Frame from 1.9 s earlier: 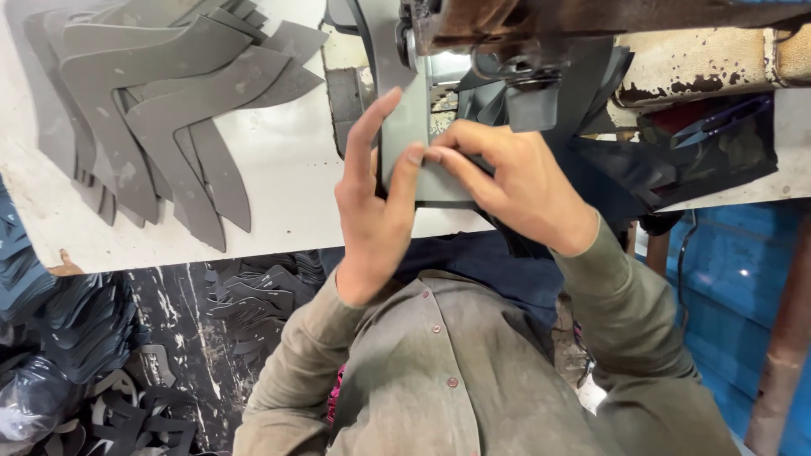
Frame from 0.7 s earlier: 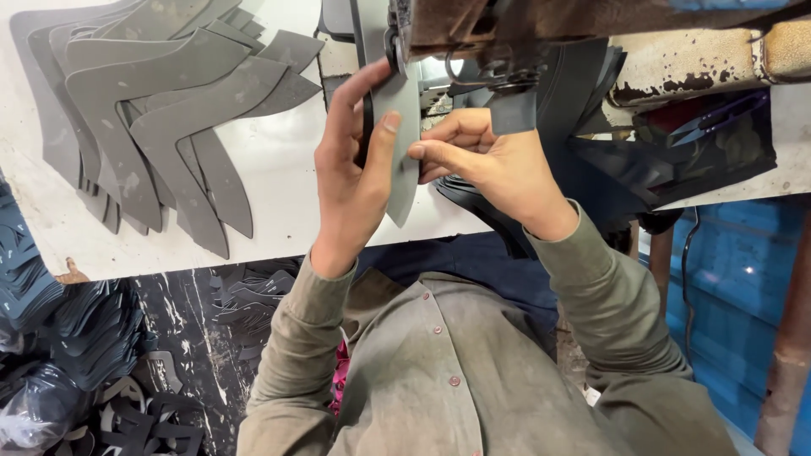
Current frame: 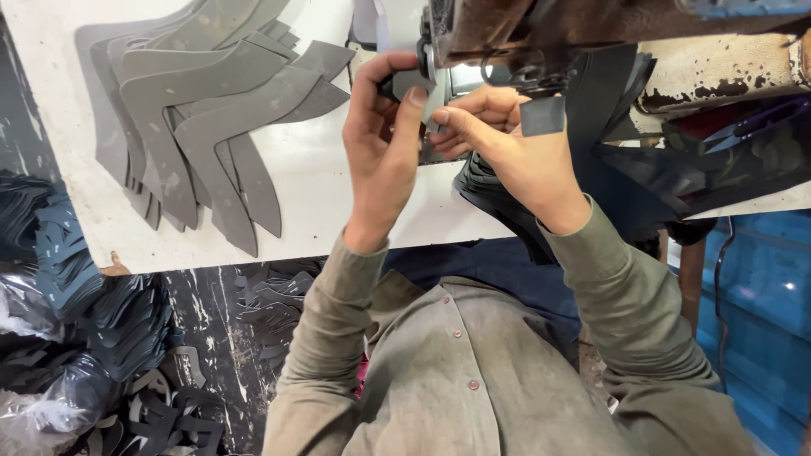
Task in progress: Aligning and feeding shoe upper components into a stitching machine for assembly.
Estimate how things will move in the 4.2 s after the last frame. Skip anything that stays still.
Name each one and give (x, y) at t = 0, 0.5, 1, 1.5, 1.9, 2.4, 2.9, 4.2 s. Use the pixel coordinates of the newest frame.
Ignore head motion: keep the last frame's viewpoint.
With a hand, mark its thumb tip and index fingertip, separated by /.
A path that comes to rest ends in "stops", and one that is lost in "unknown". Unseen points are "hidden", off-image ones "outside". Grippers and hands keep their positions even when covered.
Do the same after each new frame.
gray and black layered shoe upper: (408, 32) (370, 38) (379, 52) (379, 52) (379, 52) (379, 52) (379, 52) hidden
stack of gray V-shaped pieces: (180, 114) (180, 114) (237, 142) (219, 167) stops
gray V-shaped lining piece: (200, 130) (200, 130) (254, 155) (287, 170) (371, 189) (412, 234) (413, 229) (405, 184)
black V-shaped leather piece: hidden hidden (544, 158) (582, 146) (426, 188) (396, 251) (395, 266) (385, 135)
left hand: (421, 93)/(415, 68) (360, 63)/(340, 44) (197, 107)/(160, 117) (298, 188)/(279, 177) (355, 222)/(359, 211) (394, 165)/(425, 131) (400, 149)/(418, 107) (425, 114)/(412, 79)
right hand: (451, 113)/(440, 114) (528, 158)/(561, 119) (523, 220)/(549, 149) (600, 141)/(612, 140) (412, 229)/(414, 220) (440, 274)/(436, 270) (438, 268)/(434, 268) (420, 221)/(420, 217)

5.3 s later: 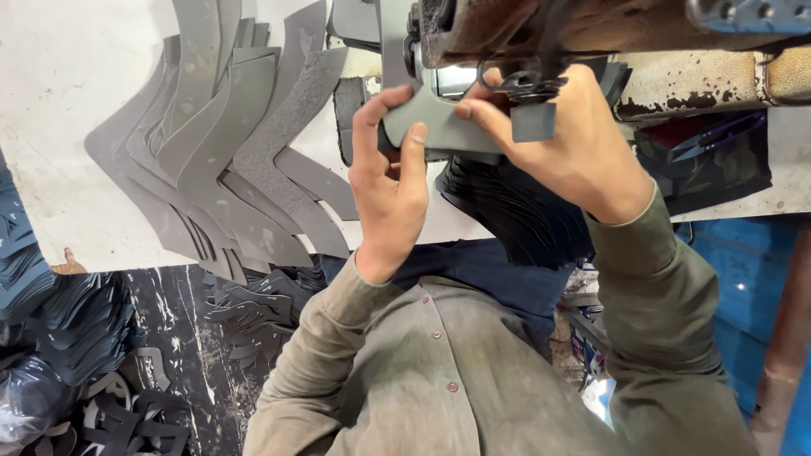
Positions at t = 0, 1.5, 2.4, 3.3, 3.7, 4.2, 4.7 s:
gray V-shaped lining piece: (424, 120) (406, 42) (381, 35) hidden hidden hidden hidden
black V-shaped leather piece: (393, 142) (382, 41) (356, 40) hidden hidden hidden hidden
mottled gray V-shaped lining piece: (256, 162) (256, 162) (281, 157) (404, 250) (412, 247) (401, 210) (390, 195)
black V-shaped leather piece: hidden hidden (580, 143) (392, 268) (400, 280) (381, 279) (377, 266)
left hand: (418, 129)/(398, 93) (414, 92)/(408, 66) (282, 169)/(249, 148) (370, 175)/(410, 154) (391, 154)/(416, 122) (407, 149)/(406, 116) (399, 95)/(398, 89)
right hand: (465, 111)/(473, 97) (444, 127)/(429, 130) (591, 141)/(595, 165) (440, 285)/(437, 278) (445, 281)/(443, 278) (402, 255)/(400, 254) (399, 238)/(395, 233)

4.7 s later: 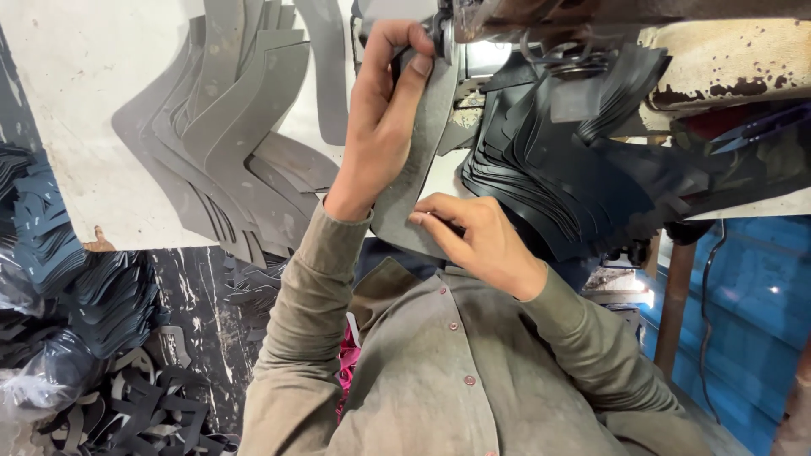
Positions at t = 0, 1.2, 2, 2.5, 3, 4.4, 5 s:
mottled gray V-shaped lining piece: (412, 171) (469, 98) (461, 61) (445, 40) outside hidden hidden
black V-shaped leather piece: (395, 247) (419, 119) (418, 73) (403, 52) outside hidden hidden
gray V-shaped lining piece: (333, 108) (333, 108) (333, 108) (333, 108) (333, 108) (375, 159) (429, 233)
black V-shaped leather piece: hidden hidden hidden hidden hidden (425, 173) (406, 269)
left hand: (425, 66)/(424, 59) (451, 122)/(428, 78) (443, 82)/(429, 26) (429, 113)/(427, 55) (434, 52)/(432, 19) (355, 201)/(359, 193) (387, 142)/(420, 123)
right hand: (418, 219)/(415, 214) (500, 93)/(512, 81) (474, 122)/(470, 119) (465, 112)/(453, 117) (469, 83)/(456, 84) (420, 211)/(418, 205) (455, 275)/(449, 269)

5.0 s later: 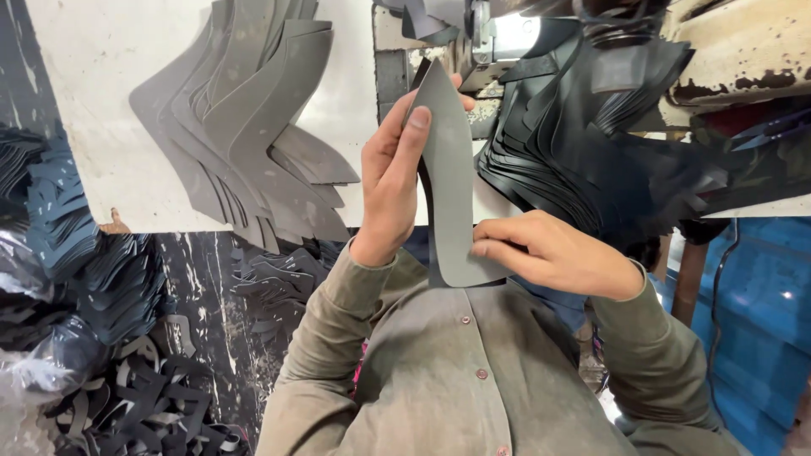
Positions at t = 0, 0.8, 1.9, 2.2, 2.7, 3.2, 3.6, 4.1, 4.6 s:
gray V-shaped lining piece: (451, 209) (444, 198) (444, 168) (432, 163) (429, 154) (451, 142) (456, 113) (484, 70) (463, 44)
black V-shaped leather piece: (431, 241) (418, 236) (419, 248) (403, 240) (389, 198) (417, 194) (430, 145) (433, 88) (431, 57)
left hand: (419, 110)/(451, 94) (441, 159)/(452, 166) (461, 94)/(463, 60) (456, 71)/(465, 44) (470, 72)/(455, 38) (472, 55)/(458, 6) (479, 140)/(455, 83) (473, 75)/(456, 27) (467, 62)/(459, 16)
right hand: (478, 249)/(471, 245) (462, 240)/(465, 243) (430, 224)/(438, 220) (427, 216)/(428, 217) (438, 198)/(436, 197) (473, 172)/(466, 169) (502, 115)/(497, 105) (545, 57)/(542, 46) (495, 111)/(489, 110)

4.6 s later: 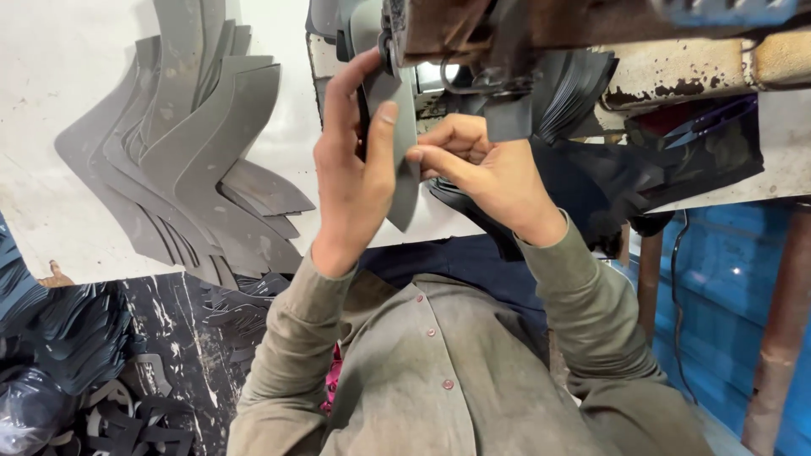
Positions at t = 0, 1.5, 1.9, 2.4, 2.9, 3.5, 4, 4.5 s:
gray V-shaped lining piece: (390, 82) (363, 37) (363, 37) hidden hidden hidden hidden hidden
black V-shaped leather piece: (362, 95) (327, 42) (327, 42) hidden hidden hidden hidden hidden
gray V-shaped lining piece: (195, 180) (195, 180) (230, 176) (365, 201) (398, 250) (378, 221) (373, 207) (380, 201)
black V-shaped leather piece: hidden (531, 156) (524, 161) (327, 204) (379, 278) (354, 296) (347, 280) (350, 253)
left hand: (388, 107)/(371, 66) (313, 136)/(293, 94) (223, 190)/(210, 183) (351, 226)/(361, 208) (362, 170)/(388, 136) (380, 151)/(380, 117) (379, 116)/(379, 92) (404, 120)/(384, 75)
right hand: (425, 148)/(420, 146) (541, 145)/(566, 136) (536, 166)/(542, 167) (392, 231)/(380, 217) (425, 288)/(430, 286) (379, 266)/(378, 265) (374, 256)/(370, 253) (391, 238)/(389, 234)

